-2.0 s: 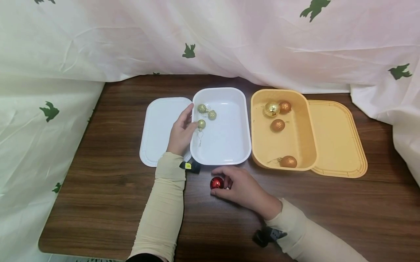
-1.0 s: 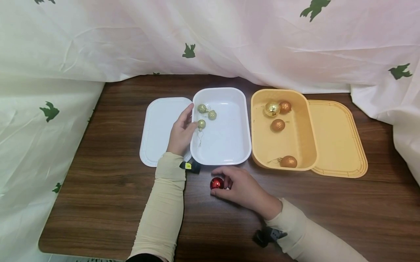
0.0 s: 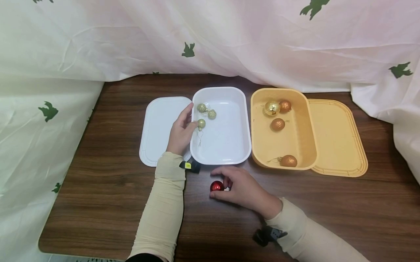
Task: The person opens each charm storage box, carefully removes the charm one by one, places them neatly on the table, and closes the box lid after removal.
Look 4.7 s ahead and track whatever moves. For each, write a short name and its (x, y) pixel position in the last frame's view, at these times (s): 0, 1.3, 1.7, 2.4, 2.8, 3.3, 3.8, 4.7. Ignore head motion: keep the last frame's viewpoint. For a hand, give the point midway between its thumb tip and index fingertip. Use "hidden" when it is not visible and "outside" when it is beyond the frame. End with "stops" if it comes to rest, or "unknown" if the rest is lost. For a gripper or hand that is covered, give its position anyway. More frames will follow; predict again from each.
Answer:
shiny red ball ornament: (217, 187) (210, 195) stops
right hand: (213, 187) (212, 188) (216, 183) (213, 161) (204, 133) (199, 120) (201, 118) (201, 129)

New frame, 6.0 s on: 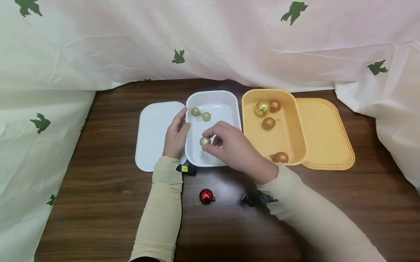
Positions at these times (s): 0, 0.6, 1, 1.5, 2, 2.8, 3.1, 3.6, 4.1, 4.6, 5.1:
small gold glitter ornament: (205, 142) (197, 169) (198, 177) (204, 181) (213, 178) stops
right hand: (205, 144) (199, 171) (200, 181) (207, 184) (215, 181) (218, 183) (219, 179) (213, 145) (204, 129) (199, 107) (199, 106)

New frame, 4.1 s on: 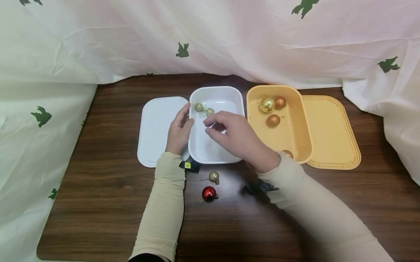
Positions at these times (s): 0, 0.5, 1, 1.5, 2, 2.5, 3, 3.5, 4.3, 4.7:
small gold glitter ornament: (210, 112) (210, 112) (210, 112) (209, 111) (209, 115) (205, 120) (203, 112) (204, 111) (210, 130) (214, 138)
right hand: (208, 127) (204, 104) (203, 103) (208, 109) (208, 117) (207, 120) (205, 111) (206, 110) (212, 129) (216, 139)

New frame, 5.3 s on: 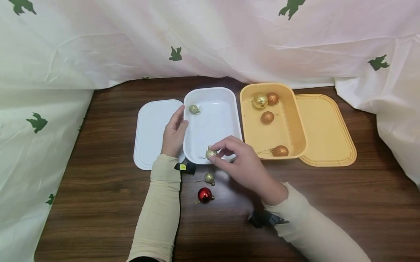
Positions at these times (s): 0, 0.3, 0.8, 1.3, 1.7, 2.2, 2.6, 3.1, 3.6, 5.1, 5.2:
small gold glitter ornament: (211, 154) (212, 162) (217, 169) (217, 179) (220, 180) (222, 174) stops
right hand: (213, 156) (214, 165) (220, 174) (223, 184) (224, 183) (227, 177) (228, 177) (228, 176) (229, 175) (224, 165) (223, 161)

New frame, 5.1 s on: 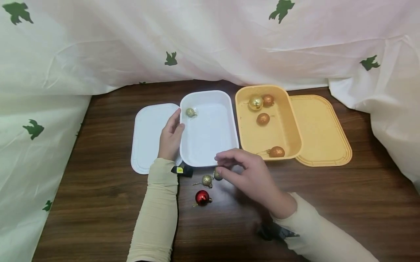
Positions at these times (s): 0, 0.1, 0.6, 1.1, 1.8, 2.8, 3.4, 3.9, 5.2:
small gold glitter ornament: (190, 112) (190, 112) (190, 112) (190, 112) (190, 112) (190, 112) (191, 113) (191, 115) (196, 118)
right hand: (220, 167) (218, 163) (211, 139) (197, 127) (191, 103) (194, 101) (191, 105) (192, 114) (195, 115)

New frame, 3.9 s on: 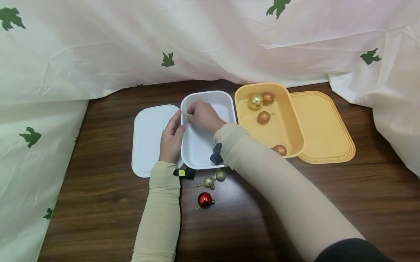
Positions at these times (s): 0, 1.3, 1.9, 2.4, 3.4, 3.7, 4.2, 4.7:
small gold glitter ornament: (190, 116) (195, 119) (198, 126) (207, 141) (227, 172) (231, 175) (233, 177) (231, 173)
right hand: (191, 115) (194, 116) (197, 124) (208, 141) (233, 177) (238, 179) (239, 180) (237, 177)

